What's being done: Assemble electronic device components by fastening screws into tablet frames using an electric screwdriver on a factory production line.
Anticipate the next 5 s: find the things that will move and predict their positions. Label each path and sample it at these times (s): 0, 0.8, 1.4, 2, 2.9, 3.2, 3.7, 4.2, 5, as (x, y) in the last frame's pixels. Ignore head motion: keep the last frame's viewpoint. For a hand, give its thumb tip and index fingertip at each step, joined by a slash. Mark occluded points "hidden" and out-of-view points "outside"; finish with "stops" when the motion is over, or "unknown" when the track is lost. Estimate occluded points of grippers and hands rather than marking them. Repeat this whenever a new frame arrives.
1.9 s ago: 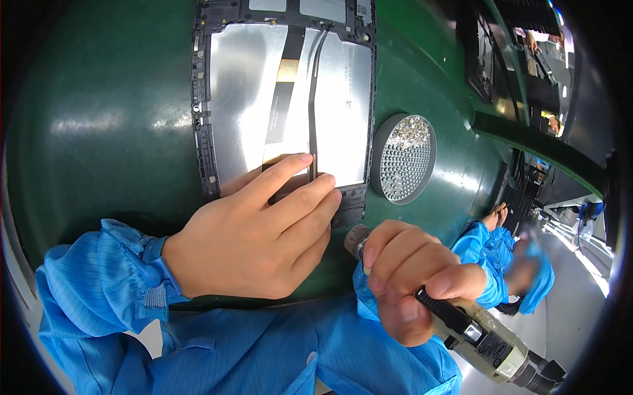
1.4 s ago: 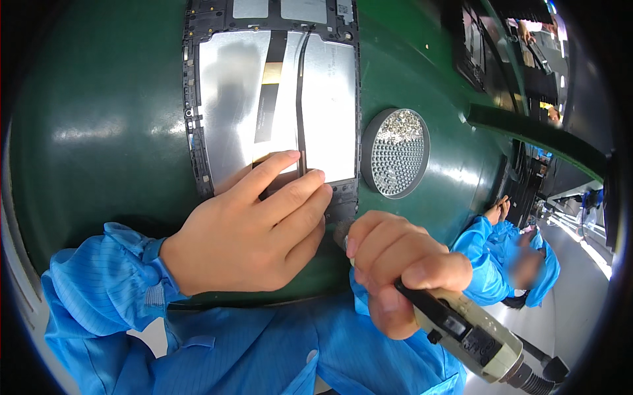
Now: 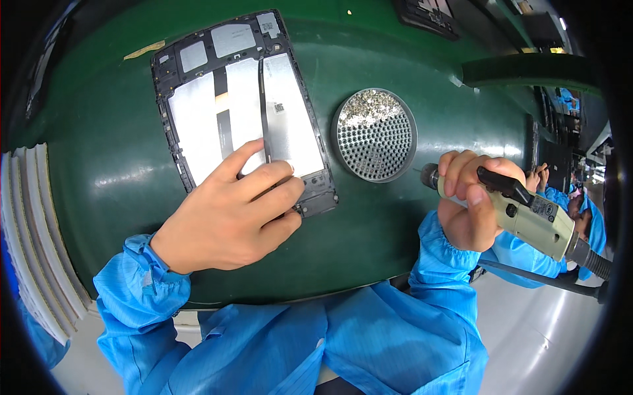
beige electric screwdriver: (514, 212) (509, 155) (514, 181) (481, 164) (490, 176) (528, 199) (506, 178) (502, 179) (520, 210)
black tablet frame with silver panel: (242, 120) outside outside stops
black tablet frame with silver panel: (429, 15) (429, 15) (429, 15) (429, 15) (429, 15) (429, 15) outside outside (253, 133)
left hand: (278, 224)/(279, 220) (194, 20)/outside (238, 67)/(242, 39) (236, 68)/(241, 39) (237, 65)/(242, 36) (259, 54)/(259, 26) (317, 5)/outside (237, 57)/(260, 25) (304, 232)/(321, 213)
right hand: (471, 193)/(497, 158) (481, 147)/(491, 116) (461, 160)/(488, 118) (420, 156)/(445, 112) (438, 169)/(467, 118) (494, 179)/(512, 147) (469, 159)/(489, 140) (470, 162)/(489, 142) (486, 184)/(506, 153)

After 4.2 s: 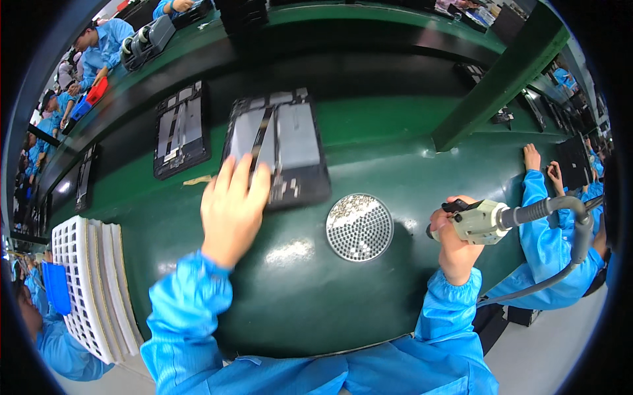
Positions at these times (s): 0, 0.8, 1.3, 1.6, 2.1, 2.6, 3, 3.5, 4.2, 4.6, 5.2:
beige electric screwdriver: (477, 222) (469, 250) (384, 310) (362, 309) (353, 301) (357, 308) (369, 301) (393, 246) (390, 241) (390, 246) (325, 299)
black tablet frame with silver panel: (277, 150) (277, 234) (286, 234) (290, 235) (294, 235) (295, 235) (293, 232) (283, 226) (284, 225) (286, 225) (298, 222)
left hand: (252, 191)/(260, 169) (316, 303)/(325, 288) (322, 302)/(318, 293) (326, 303)/(320, 296) (327, 298)/(321, 296) (325, 307)/(322, 297) (315, 297)/(320, 285) (311, 292)/(323, 279) (305, 296)/(311, 288) (307, 296)/(311, 289) (315, 292)/(315, 283)
right hand: (442, 220)/(455, 196) (432, 240)/(445, 207) (363, 317)/(373, 278) (347, 318)/(357, 282) (341, 311)/(345, 277) (339, 313)/(345, 283) (351, 307)/(353, 275) (370, 250)/(379, 214) (365, 247)/(377, 213) (369, 250)/(381, 213) (315, 306)/(321, 277)

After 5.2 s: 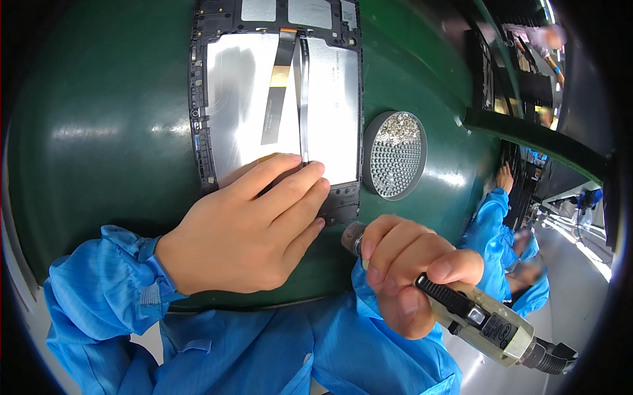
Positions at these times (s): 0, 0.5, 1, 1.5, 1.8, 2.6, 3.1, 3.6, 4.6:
beige electric screwdriver: (465, 314) (455, 333) (501, 259) (492, 251) (489, 250) (488, 245) (497, 239) (487, 235) (490, 227)
black tablet frame with silver panel: (278, 107) (258, 111) (304, 118) (351, 128) (355, 128) (342, 125) (341, 85) outside hidden
left hand: (301, 233)/(306, 218) (296, 237)/(303, 218) (293, 234)/(311, 221) (287, 229)/(301, 225) (286, 232)/(296, 226) (266, 241)/(293, 226) (261, 208)/(292, 185) outside outside
right hand: (399, 304)/(442, 268) (373, 306)/(419, 277) (470, 244)/(499, 215) (462, 230)/(487, 209) (454, 221)/(482, 206) (457, 222)/(483, 204) (473, 216)/(495, 200) (464, 212)/(485, 197) (450, 207)/(481, 181)

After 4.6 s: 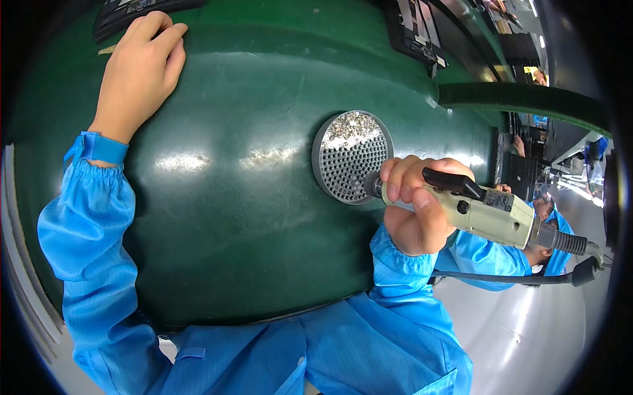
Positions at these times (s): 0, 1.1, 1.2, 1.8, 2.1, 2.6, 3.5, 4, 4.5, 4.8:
beige electric screwdriver: (467, 209) (505, 246) (502, 239) (475, 220) (474, 214) (457, 205) (478, 222) (486, 234) (491, 246) (474, 275)
black tablet frame with silver panel: (415, 30) (415, 30) (415, 30) (398, 2) outside outside (261, 153) (244, 144) (245, 133) (232, 131)
left hand: (174, 41)/(179, 26) (176, 44)/(180, 32) (186, 44)/(187, 34) (358, 44)/(382, 24) (343, 23)/(376, 6) (328, 1)/outside (231, 247)/(246, 220) (265, 258)/(282, 242) (281, 237)/(290, 223) (277, 241)/(286, 225)
right hand: (414, 197)/(446, 160) (475, 231)/(500, 199) (475, 224)/(498, 197) (442, 198)/(467, 186) (438, 196)/(465, 183) (426, 190)/(450, 181) (447, 201)/(470, 183) (451, 214)/(478, 190) (448, 229)/(482, 196) (425, 270)/(468, 228)

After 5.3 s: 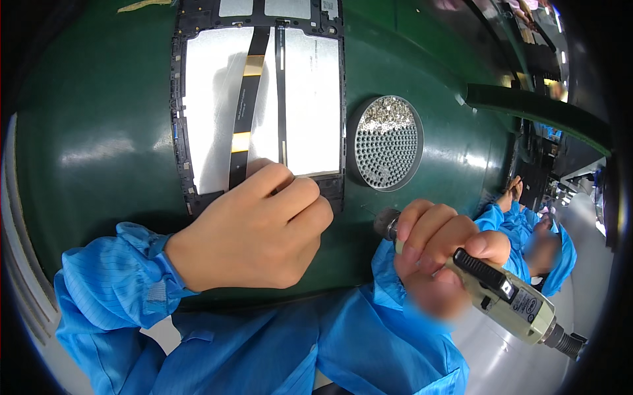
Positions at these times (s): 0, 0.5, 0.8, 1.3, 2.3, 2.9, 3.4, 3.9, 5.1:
beige electric screwdriver: (487, 288) (473, 281) (463, 276) (457, 280) (483, 219) (489, 231) (453, 303) (439, 309) (511, 235)
black tablet frame with silver panel: (259, 104) (257, 103) (257, 106) (257, 104) (258, 94) (262, 93) (256, 94) (245, 97) (286, 101)
left hand: (291, 234)/(304, 219) (310, 222)/(321, 206) (310, 223)/(322, 208) (312, 224)/(321, 208) (306, 221)/(323, 203) (300, 222)/(313, 208) (292, 227)/(300, 212) (292, 227)/(295, 212) (290, 202)/(300, 204)

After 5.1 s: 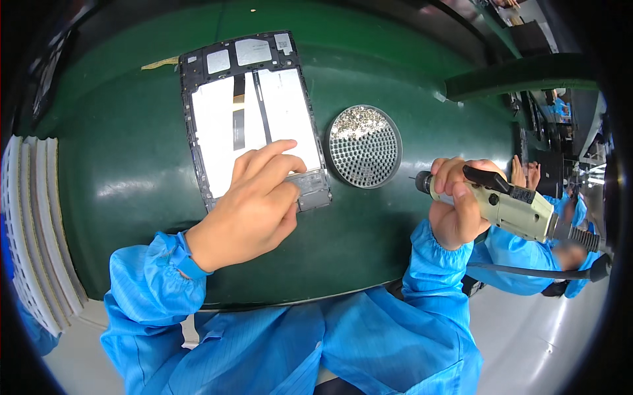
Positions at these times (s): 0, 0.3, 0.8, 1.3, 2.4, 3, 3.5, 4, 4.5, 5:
beige electric screwdriver: (497, 202) (492, 198) (491, 193) (496, 187) (535, 142) stops
round perforated screw tray: (364, 146) (364, 146) (364, 146) (364, 146) (355, 149) (274, 153) (280, 148) (301, 145) (306, 144) (318, 146)
black tablet frame with silver panel: (253, 123) (255, 123) (254, 124) (254, 120) outside stops
left hand: (283, 206)/(287, 204) (276, 221)/(287, 205) (279, 224)/(288, 204) (278, 222)/(279, 211) (329, 189)/(372, 116) (240, 246)/(211, 165) (228, 203)/(205, 133) (327, 200)/(314, 140) (337, 186)/(332, 127) (338, 197)/(332, 127)
right hand: (458, 185)/(483, 158) (453, 184)/(478, 159) (454, 182)/(477, 156) (458, 177)/(479, 152) (359, 211)/(398, 164) (260, 206)/(306, 118) (273, 203)/(319, 104) (305, 195)/(332, 100) (347, 183)/(352, 93) (359, 175)/(366, 94)

